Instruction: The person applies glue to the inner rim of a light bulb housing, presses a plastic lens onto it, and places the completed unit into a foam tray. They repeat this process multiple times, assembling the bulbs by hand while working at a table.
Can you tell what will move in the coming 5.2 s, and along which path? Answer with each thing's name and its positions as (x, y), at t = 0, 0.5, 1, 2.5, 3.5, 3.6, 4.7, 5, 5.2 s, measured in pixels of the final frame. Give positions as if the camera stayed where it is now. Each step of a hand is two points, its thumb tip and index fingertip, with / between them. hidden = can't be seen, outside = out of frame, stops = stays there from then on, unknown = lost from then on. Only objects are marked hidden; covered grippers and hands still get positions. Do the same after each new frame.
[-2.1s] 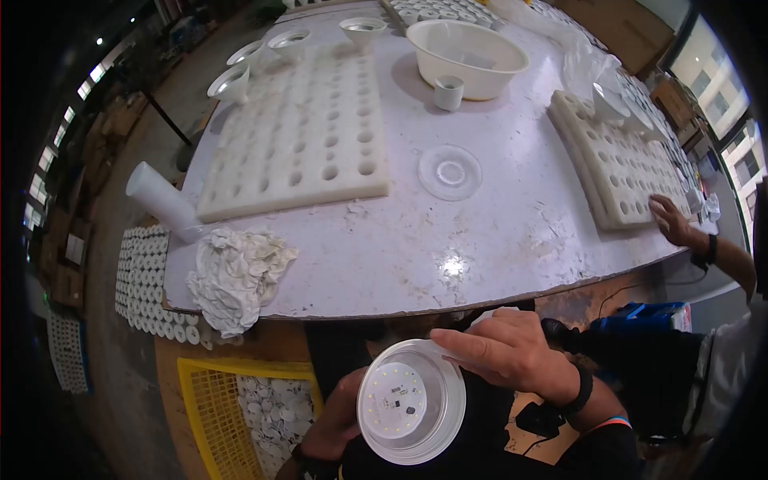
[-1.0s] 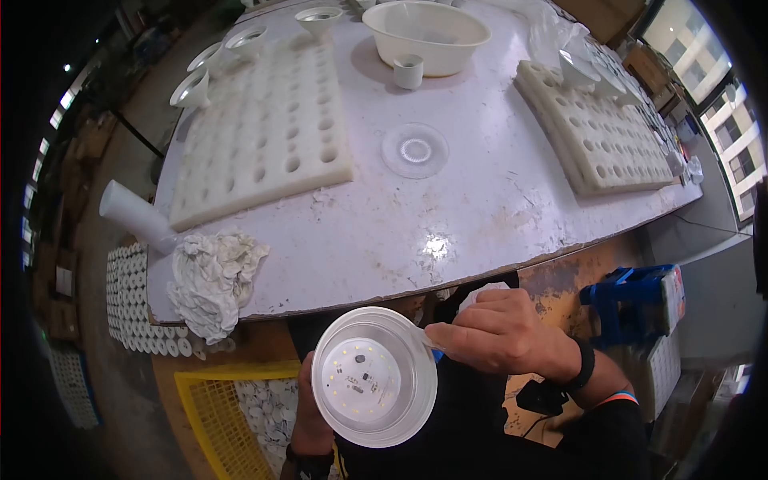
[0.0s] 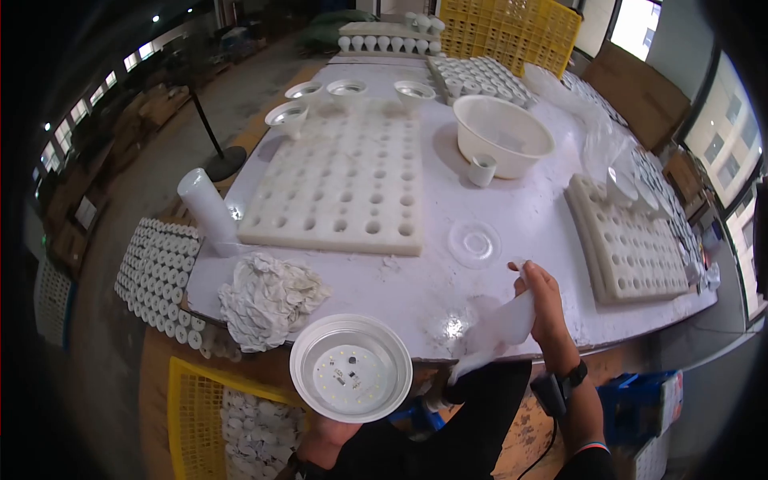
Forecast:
white bulb housing: (350, 368) (376, 372) (330, 390) (429, 416) (431, 419) (432, 419) (439, 429) (433, 438) (428, 434)
clear plastic lens: (474, 242) hidden hidden (484, 395) (455, 411) (455, 410) (466, 420) (457, 433) (450, 427)
plastic glue piping bag: (502, 326) (518, 295) stops
left hand: (313, 378)/(342, 360) (396, 413)/(400, 377) (351, 428)/(344, 386) (418, 433)/(415, 398) (423, 430)/(414, 411) (423, 429)/(414, 410) (427, 442)/(424, 417) (426, 454)/(416, 426) (419, 451)/(418, 420)
right hand: (528, 263)/(510, 269) (479, 268)/(480, 220) (480, 248)/(475, 241) (479, 443)/(478, 353) (448, 464)/(441, 381) (450, 464)/(441, 383) (469, 417)/(449, 358) (454, 408)/(432, 368) (443, 390)/(426, 370)

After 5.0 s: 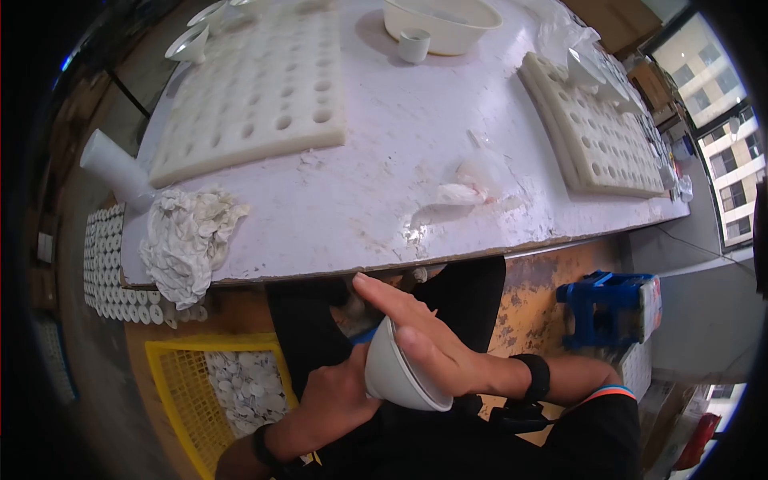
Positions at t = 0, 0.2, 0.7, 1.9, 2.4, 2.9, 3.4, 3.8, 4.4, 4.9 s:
white bulb housing: (397, 371) (391, 364) (389, 347) (390, 358) (380, 340) (372, 338) (388, 318) (565, 212) (607, 106) (610, 113)
clear plastic lens: (420, 366) (413, 355) (401, 328) (406, 345) (386, 322) (382, 316) (393, 297) (574, 195) (604, 136) (616, 107)
left hand: (392, 393)/(374, 357) (385, 387)/(376, 347) (363, 360)/(387, 383) (350, 343)/(392, 374) (357, 348)/(368, 325) (328, 322)/(392, 350) (353, 324)/(381, 318) (440, 307)/(420, 230) (345, 235)/(347, 222) (244, 116)/(263, 127)
right hand: (403, 339)/(367, 283) (392, 310)/(370, 285) (388, 297)/(356, 288) (373, 299)/(345, 304) (383, 297)/(368, 301) (413, 321)/(373, 300) (440, 370)/(404, 284) (582, 227)/(571, 197) (598, 121)/(615, 101) (575, 138)/(582, 114)

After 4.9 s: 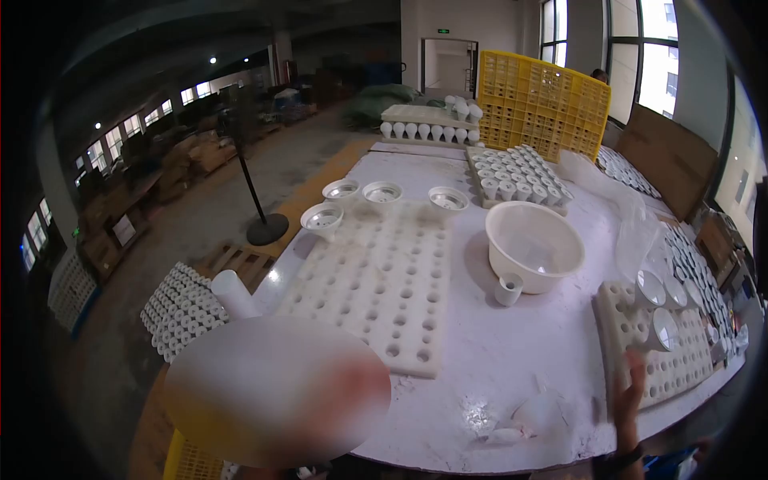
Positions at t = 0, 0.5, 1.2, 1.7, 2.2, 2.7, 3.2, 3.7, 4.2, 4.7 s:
white bulb housing: (323, 221) (322, 220) (360, 218) (388, 288) (398, 308) (398, 306) (396, 298) stops
left hand: (373, 362)/(384, 371) (315, 216)/(315, 225) (328, 218)/(351, 216) (363, 332)/(368, 286) (395, 327)/(389, 310) (396, 324)/(389, 303) (396, 319)/(388, 297) stops
right hand: (618, 377)/(627, 357) (558, 395)/(567, 378) (561, 401)/(564, 382) (571, 329)/(569, 322) (545, 262)/(546, 254) (653, 266)/(647, 268) (605, 292)/(601, 281) (597, 315)/(590, 301) (597, 329)/(588, 317) (591, 329)/(583, 318)

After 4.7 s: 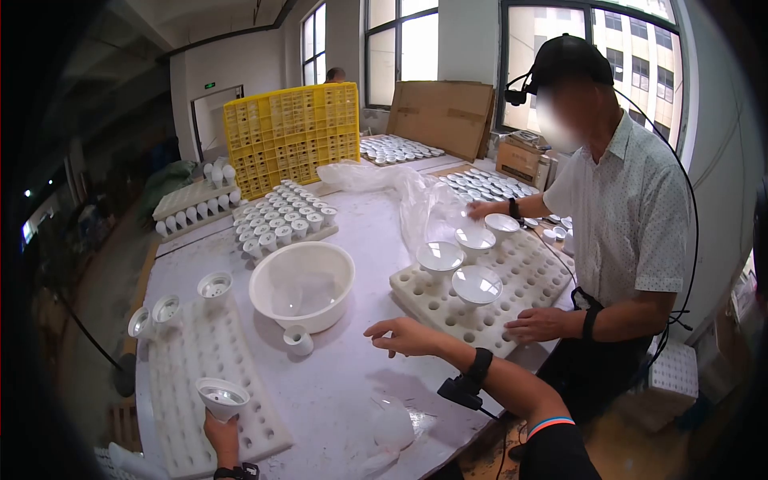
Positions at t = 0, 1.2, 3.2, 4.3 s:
white bulb housing: (223, 398) (225, 398) outside outside
left hand: (233, 415)/(216, 402) (235, 415)/(217, 405) outside outside
right hand: (377, 344)/(368, 336) (420, 370)/(421, 364) (448, 353)/(448, 335) outside

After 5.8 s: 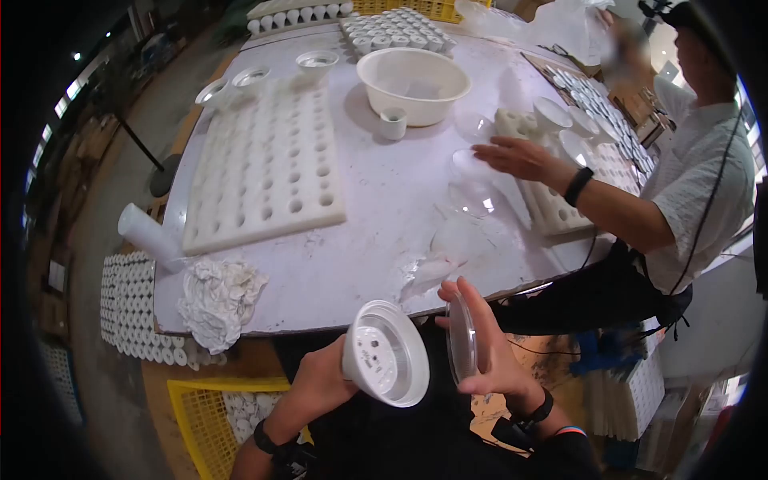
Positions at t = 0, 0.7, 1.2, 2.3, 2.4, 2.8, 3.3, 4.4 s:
white bulb housing: (386, 354) (390, 362) (382, 373) (386, 356) (379, 355) (368, 350) (346, 277) (318, 260)
clear plastic lens: (461, 340) (394, 356) hidden (399, 336) (390, 335) (378, 328) (359, 263) hidden
plastic glue piping bag: (451, 250) (451, 250) (451, 250) (451, 250) (451, 250) (451, 250) (451, 250) (436, 259)
left hand: (373, 372)/(361, 343) (371, 377)/(362, 355) (384, 386)/(381, 345) (378, 388)/(418, 387) (367, 387)/(417, 386) (355, 382)/(403, 374) (344, 304)/(340, 290) (302, 278)/(297, 261)
right hand: (459, 385)/(456, 281) (405, 420)/(380, 317) (412, 382)/(396, 328) (404, 321)/(373, 315) (404, 316)/(368, 316) (405, 311)/(367, 314) (473, 250)/(478, 238) (423, 242)/(440, 217)

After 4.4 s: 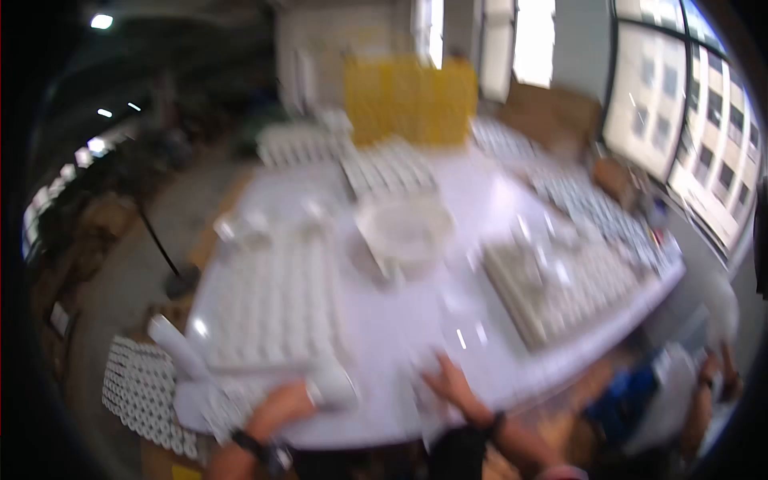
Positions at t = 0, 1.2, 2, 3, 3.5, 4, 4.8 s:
white bulb housing: (330, 388) outside outside outside outside outside outside
plastic glue piping bag: (432, 384) (446, 442) (441, 448) (445, 445) (453, 442) (447, 445) (432, 440)
left hand: (317, 401)/(312, 388) (365, 477)/(380, 469) outside (359, 476)/(387, 458) (338, 470)/(377, 462) (320, 475)/(356, 472) (358, 461)/(381, 454)
right hand: (420, 371)/(434, 348) (428, 445)/(425, 425) (423, 462)/(412, 442) (427, 457)/(418, 448) (428, 459)/(422, 449) (424, 458)/(420, 443) (410, 453)/(405, 438)

